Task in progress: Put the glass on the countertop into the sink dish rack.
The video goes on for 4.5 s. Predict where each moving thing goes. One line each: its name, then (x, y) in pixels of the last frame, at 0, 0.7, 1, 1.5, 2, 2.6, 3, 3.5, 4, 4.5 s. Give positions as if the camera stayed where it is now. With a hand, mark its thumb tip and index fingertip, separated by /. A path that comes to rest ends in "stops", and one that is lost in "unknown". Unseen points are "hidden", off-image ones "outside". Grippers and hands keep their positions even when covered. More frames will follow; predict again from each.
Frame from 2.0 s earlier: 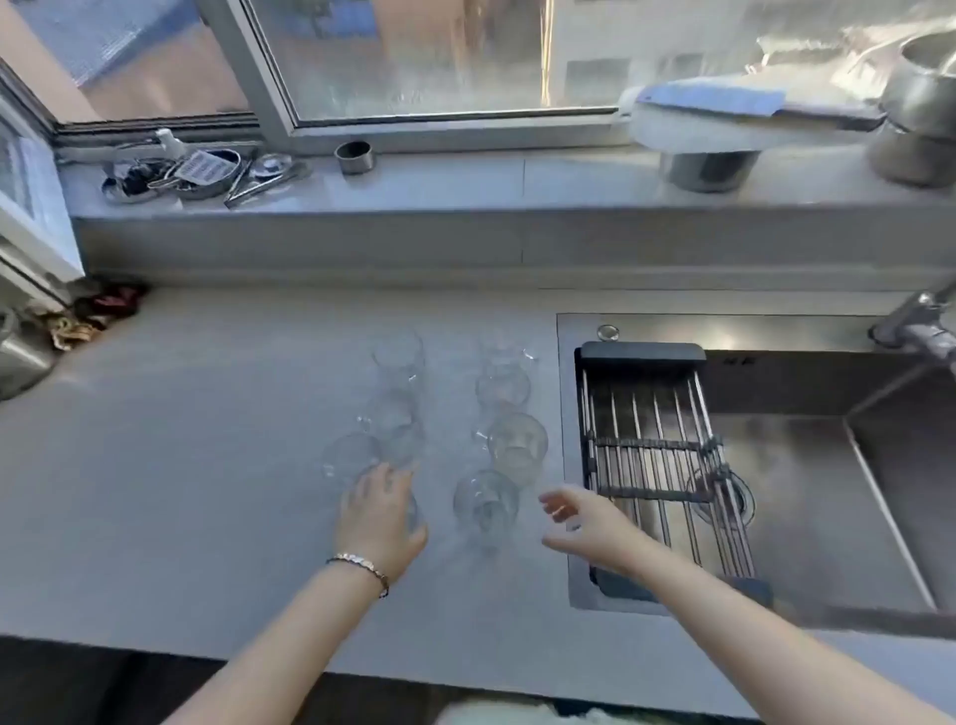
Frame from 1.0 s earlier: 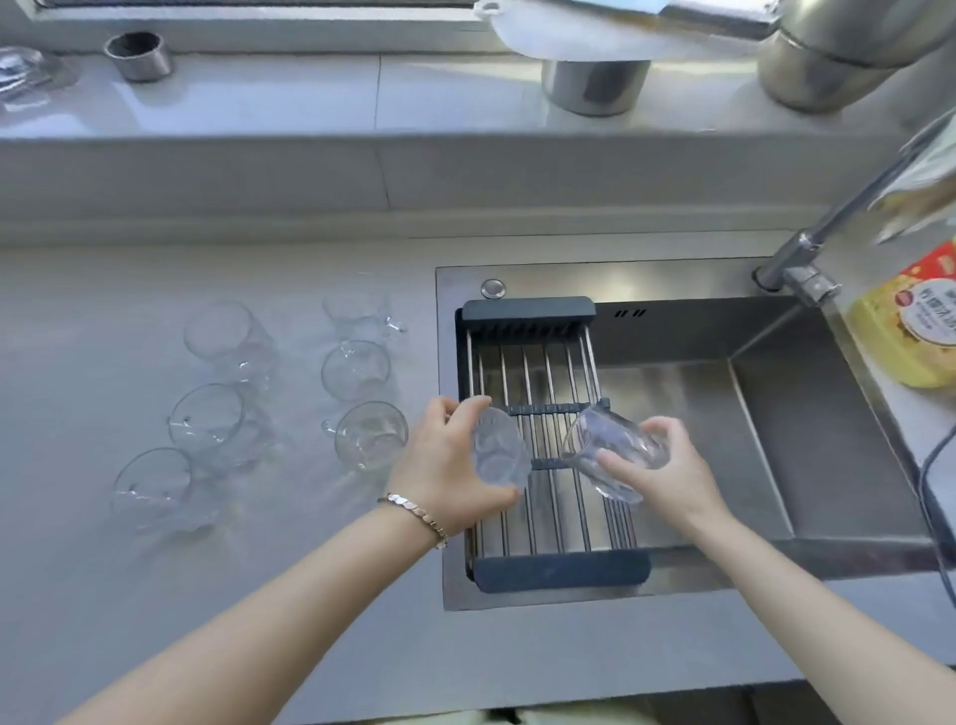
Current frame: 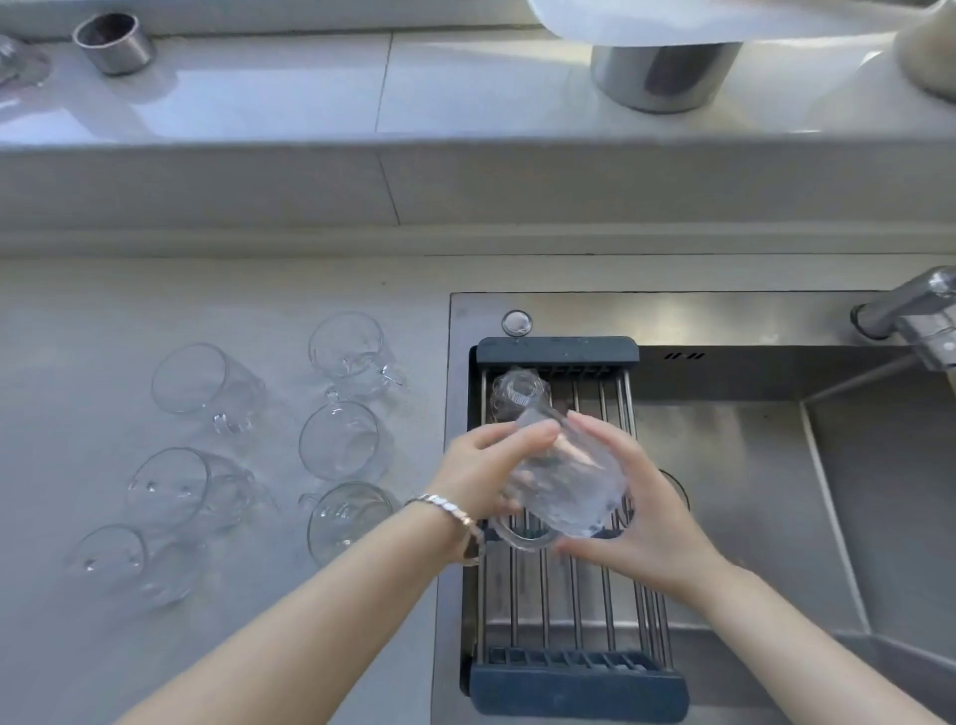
frosted-base glass mug: (563, 475) (588, 400) stops
clear glass mug: (351, 525) (351, 525) (351, 525) (333, 531) (584, 567) (511, 462) (503, 482) (518, 465) (522, 460) hidden
frosted-base glass mug: (344, 441) (344, 441) (344, 441) (344, 441) (353, 477) (349, 561) (489, 572) (613, 482) (590, 464) hidden
left hand: (571, 432)/(552, 439) (503, 436)/(539, 386) (495, 426)/(512, 396) (295, 472)/(323, 392) (380, 517)/(352, 429) (384, 595)/(352, 486) (506, 558)/(467, 502) (517, 505)/(545, 451) (500, 503)/(528, 452) (237, 490)/(186, 427)
right hand: (547, 546)/(561, 418) (567, 436)/(584, 364) (572, 450)/(580, 401) (311, 583)/(343, 497) (555, 576)/(587, 521) (489, 477)/(531, 419) (519, 658)/(529, 518) (604, 509)/(606, 434) (574, 487)/(607, 423) (324, 410)/(385, 315)

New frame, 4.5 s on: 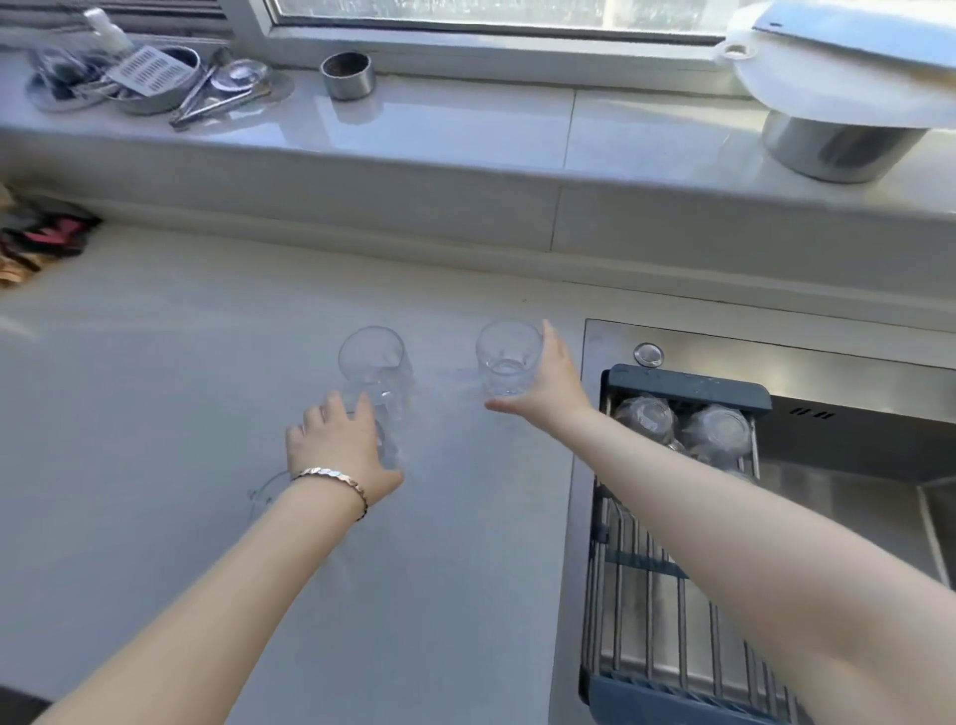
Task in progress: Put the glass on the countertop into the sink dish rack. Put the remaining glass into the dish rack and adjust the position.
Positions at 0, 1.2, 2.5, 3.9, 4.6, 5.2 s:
clear glass mug: (509, 359) (772, 636) (734, 588) (655, 545) stops
clear glass mug: (356, 445) (632, 631) (597, 639) (732, 598) (727, 588) (725, 589)
clear glass mug: (276, 498) (276, 498) (276, 498) (276, 498) (276, 498) (312, 500)
left hand: (401, 459)/(364, 397) (660, 686)/(710, 593) (633, 707)/(668, 578) (637, 570)/(686, 528) (612, 557)/(632, 511) (320, 534)/(313, 462)
right hand: (481, 402)/(539, 327) (744, 686)/(766, 583) (731, 636)/(750, 569) (725, 621)/(782, 582) (719, 611)/(739, 567) (370, 440)/(431, 365)

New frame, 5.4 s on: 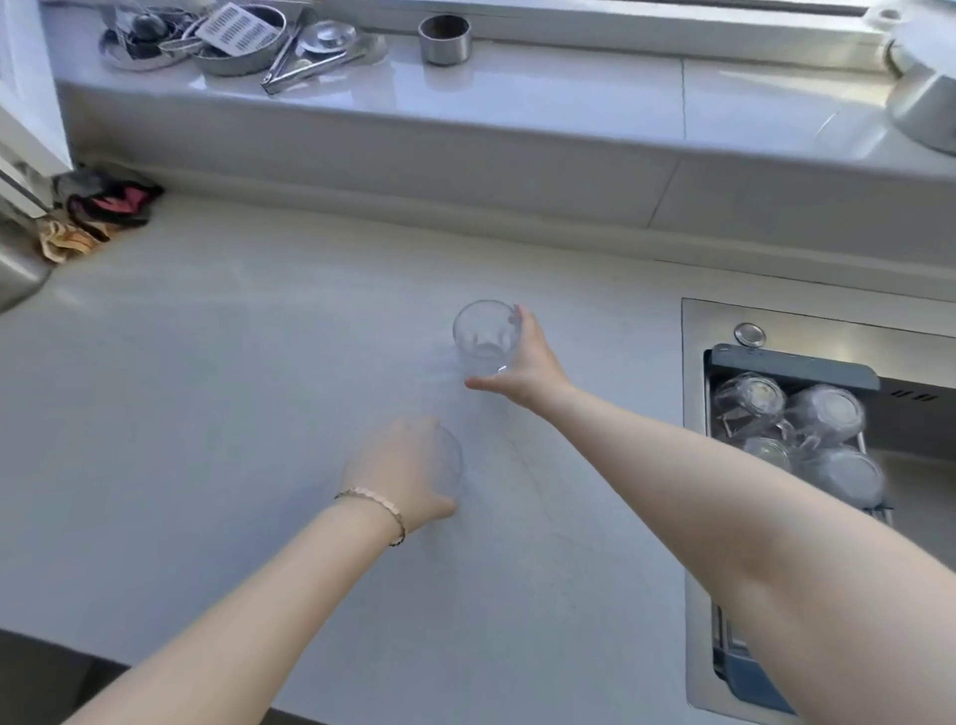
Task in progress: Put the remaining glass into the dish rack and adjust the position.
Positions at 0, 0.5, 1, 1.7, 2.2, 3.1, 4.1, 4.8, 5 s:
tall glass mug: (488, 339) (671, 488) outside (794, 615) (786, 624) (791, 623) (768, 605) stops
clear glass mug: (429, 462) (513, 487) (760, 622) (713, 616) (730, 614) (737, 610) (744, 604) (740, 600) (738, 592)
left hand: (453, 489)/(438, 417) (532, 517)/(510, 431) (771, 656)/(731, 539) (733, 657)/(680, 541) (756, 660)/(703, 542) (772, 657)/(720, 538) (788, 652)/(737, 533) (787, 644)/(740, 528) (786, 632)/(739, 517)
right hand: (465, 379)/(515, 310) (647, 539)/(691, 452) outside (766, 628)/(781, 581) (794, 624)/(773, 575) (800, 615)/(799, 586) (850, 606)/(851, 532) (823, 491)/(867, 439) (824, 485)/(860, 442)

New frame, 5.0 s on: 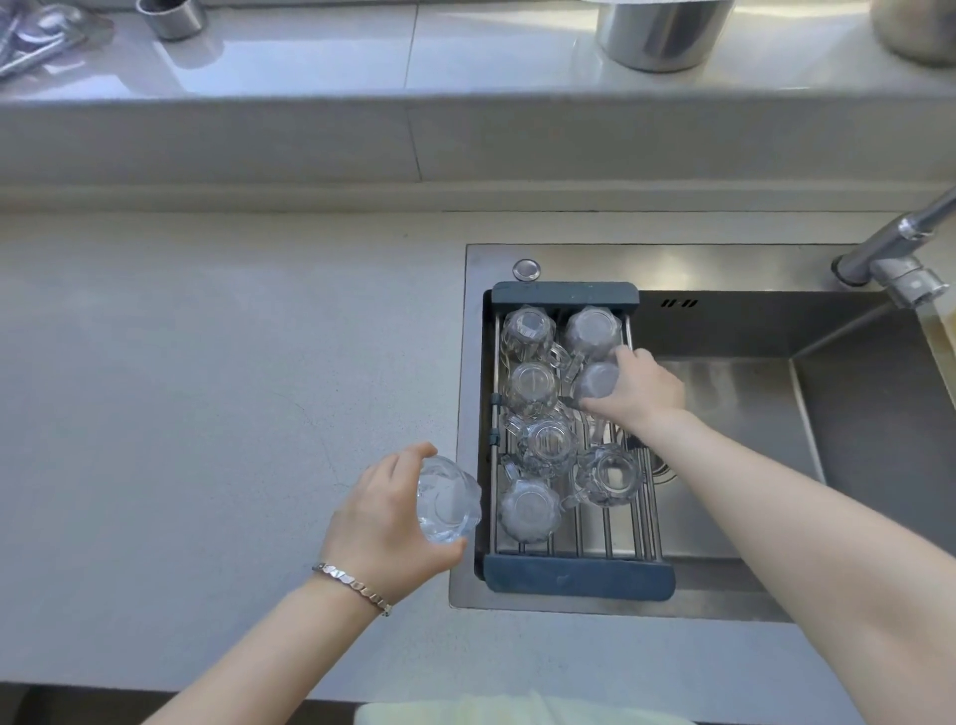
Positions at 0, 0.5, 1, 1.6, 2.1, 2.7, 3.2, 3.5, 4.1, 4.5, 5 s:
clear glass mug: (606, 475) (606, 475) (608, 451) stops
clear glass mug: (445, 501) (454, 493) (475, 494) (660, 513) (599, 508) (596, 526) stops
left hand: (467, 526)/(439, 436) (476, 522)/(447, 433) (497, 522)/(471, 431) (668, 482)/(643, 485) (499, 499)/(507, 490) (517, 397)/(527, 371) (519, 348)/(557, 315) (516, 340)/(551, 314) (550, 347)/(535, 309) (541, 352)/(537, 303) (538, 348)/(529, 303)
right hand: (579, 396)/(615, 352) (588, 368)/(632, 360) (612, 475)/(591, 419) (658, 574)/(696, 479) (594, 532)/(589, 468) (635, 368)/(631, 341) (563, 348)/(594, 297) (575, 326)/(608, 298) (616, 331)/(558, 323) (613, 340)/(576, 313) (571, 354)/(597, 329)

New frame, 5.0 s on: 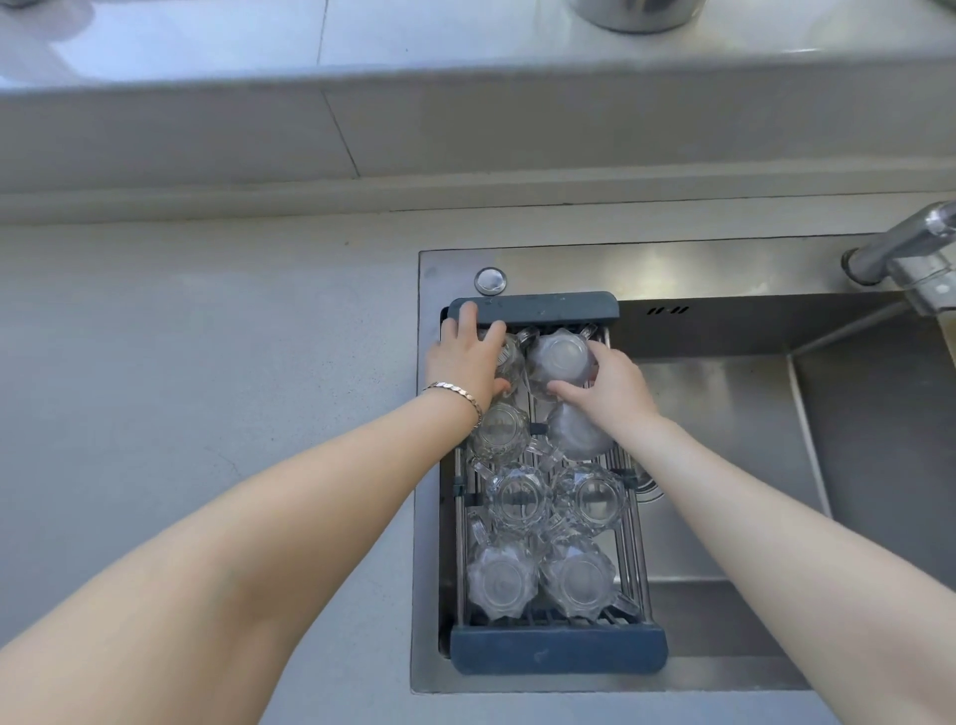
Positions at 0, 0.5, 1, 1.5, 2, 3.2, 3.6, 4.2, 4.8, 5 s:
frosted-base glass mug: (578, 428) (574, 422) (642, 423) (571, 427) stops
clear glass mug: (518, 498) (518, 498) (518, 498) (518, 498) (518, 498) (503, 506) (520, 525) (503, 492) stops
clear glass mug: (589, 498) (589, 498) (589, 498) (589, 498) (589, 498) (589, 498) (589, 498) (584, 503) (619, 517) (610, 515)
left hand: (506, 377)/(493, 324) (492, 454)/(536, 408) (514, 444)/(498, 396) (512, 451)/(501, 389) (511, 442)/(489, 391) (449, 504)/(450, 457) (533, 567)/(513, 469) (521, 523)/(486, 469) stops
right hand: (544, 384)/(573, 349) (544, 439)/(588, 395) (652, 459)/(636, 371) (586, 444)/(545, 450) (538, 452)/(585, 388) (530, 526)/(479, 473) (508, 534)/(522, 476) (560, 524)/(590, 462) (624, 484)/(656, 529) (611, 485)/(631, 517)

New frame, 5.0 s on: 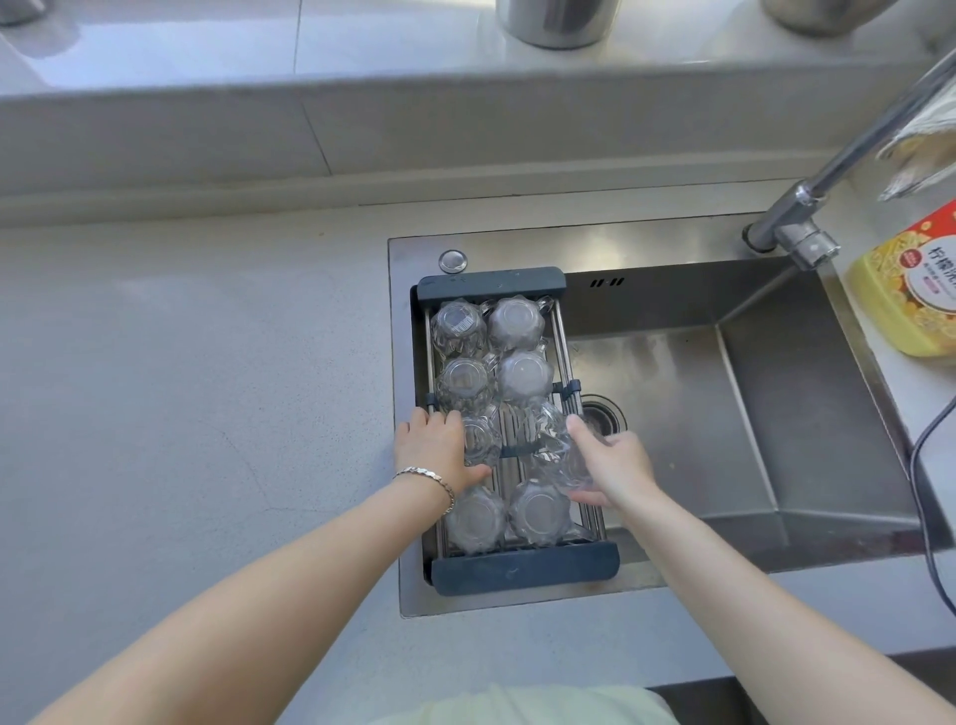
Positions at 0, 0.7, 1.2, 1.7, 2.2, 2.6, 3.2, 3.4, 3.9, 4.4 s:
clear glass mug: (566, 445) (541, 442) (538, 444) (533, 437) stops
tall glass mug: (475, 519) (475, 519) (475, 519) (475, 519) (475, 519) (471, 515) (488, 512) (481, 504) stops
left hand: (492, 461)/(455, 424) (490, 461)/(455, 421) (489, 462)/(453, 423) (490, 459)/(457, 418) (397, 475)/(402, 456) (429, 540)/(430, 495) (494, 552)/(484, 469) (496, 534)/(475, 465) (509, 530)/(482, 468) (500, 536)/(480, 474)
right hand: (565, 417)/(584, 446) (574, 451)/(510, 415) (561, 465)/(509, 423) (526, 463)/(525, 405) (481, 541)/(469, 481) (461, 555)/(446, 481) (476, 545)/(491, 488) (534, 527)/(527, 496) (511, 531)/(555, 472) (525, 530)/(554, 471)

